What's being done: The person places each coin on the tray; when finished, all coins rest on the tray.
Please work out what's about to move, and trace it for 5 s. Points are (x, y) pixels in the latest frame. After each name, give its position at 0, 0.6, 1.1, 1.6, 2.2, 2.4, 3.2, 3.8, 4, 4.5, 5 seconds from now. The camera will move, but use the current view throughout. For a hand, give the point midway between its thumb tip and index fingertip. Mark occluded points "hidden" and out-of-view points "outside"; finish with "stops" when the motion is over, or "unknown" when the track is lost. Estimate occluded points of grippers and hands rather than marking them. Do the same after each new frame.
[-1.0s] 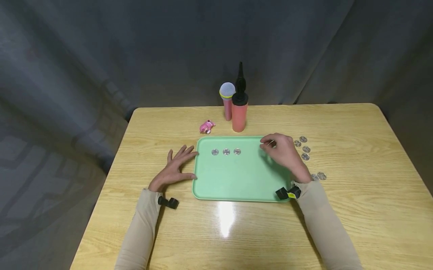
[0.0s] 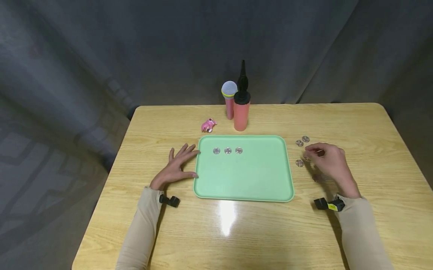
silver coin: (324, 176) (324, 176) (323, 176) (325, 174) (328, 170) (328, 169) (331, 170) (330, 170) (329, 169) (326, 159) (311, 150)
right hand: (311, 152) (332, 165) (328, 172) (329, 172) (332, 171) (332, 171) (334, 171) (336, 170) (337, 167) (334, 157) (319, 147)

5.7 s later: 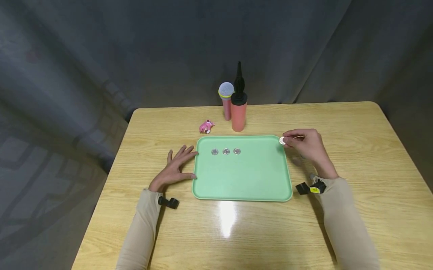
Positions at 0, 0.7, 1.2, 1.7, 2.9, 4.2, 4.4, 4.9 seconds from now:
silver coin: (283, 140) (259, 144) (250, 148) (248, 149) stops
right hand: (288, 138) (263, 141) (253, 146) (250, 148) (255, 144) (305, 151) (311, 155) (321, 164)

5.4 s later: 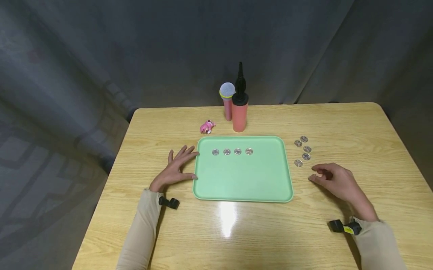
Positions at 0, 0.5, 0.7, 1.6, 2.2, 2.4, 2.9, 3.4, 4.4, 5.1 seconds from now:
silver coin: (314, 177) (314, 176) (314, 176) (315, 173) (315, 173) (316, 174) (318, 174) (313, 169) (291, 147) (273, 143)
right hand: (316, 174) (314, 178) (316, 178) (318, 176) (318, 175) (318, 175) (320, 176) (320, 168) (298, 145) (278, 141)

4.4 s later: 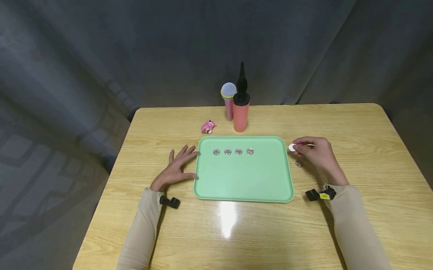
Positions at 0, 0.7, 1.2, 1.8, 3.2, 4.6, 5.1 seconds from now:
silver coin: (292, 148) (274, 143) (263, 148) stops
right hand: (299, 145) (279, 141) (268, 146) (264, 148) (287, 143) (314, 147) (315, 146)

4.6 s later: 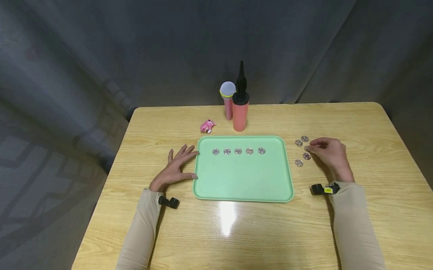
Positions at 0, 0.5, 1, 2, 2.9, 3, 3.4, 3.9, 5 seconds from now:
silver coin: (306, 149) (310, 147) (313, 147) (315, 149) (302, 144) (300, 144) (286, 146) (267, 148) (232, 156)
right hand: (314, 146) (314, 146) (317, 146) (320, 149) (311, 142) (308, 142) (293, 143) (272, 146) (235, 154)

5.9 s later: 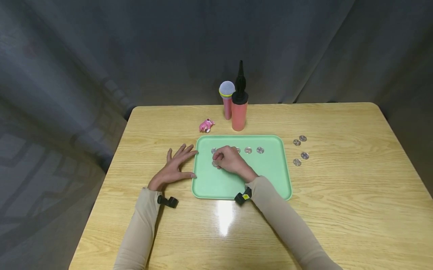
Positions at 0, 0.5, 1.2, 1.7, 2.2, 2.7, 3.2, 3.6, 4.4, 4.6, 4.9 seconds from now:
right hand: (216, 163) (214, 163) (216, 160) (224, 154) (241, 150) (260, 147) (280, 145) (295, 143) (313, 146) (315, 148) (312, 151)

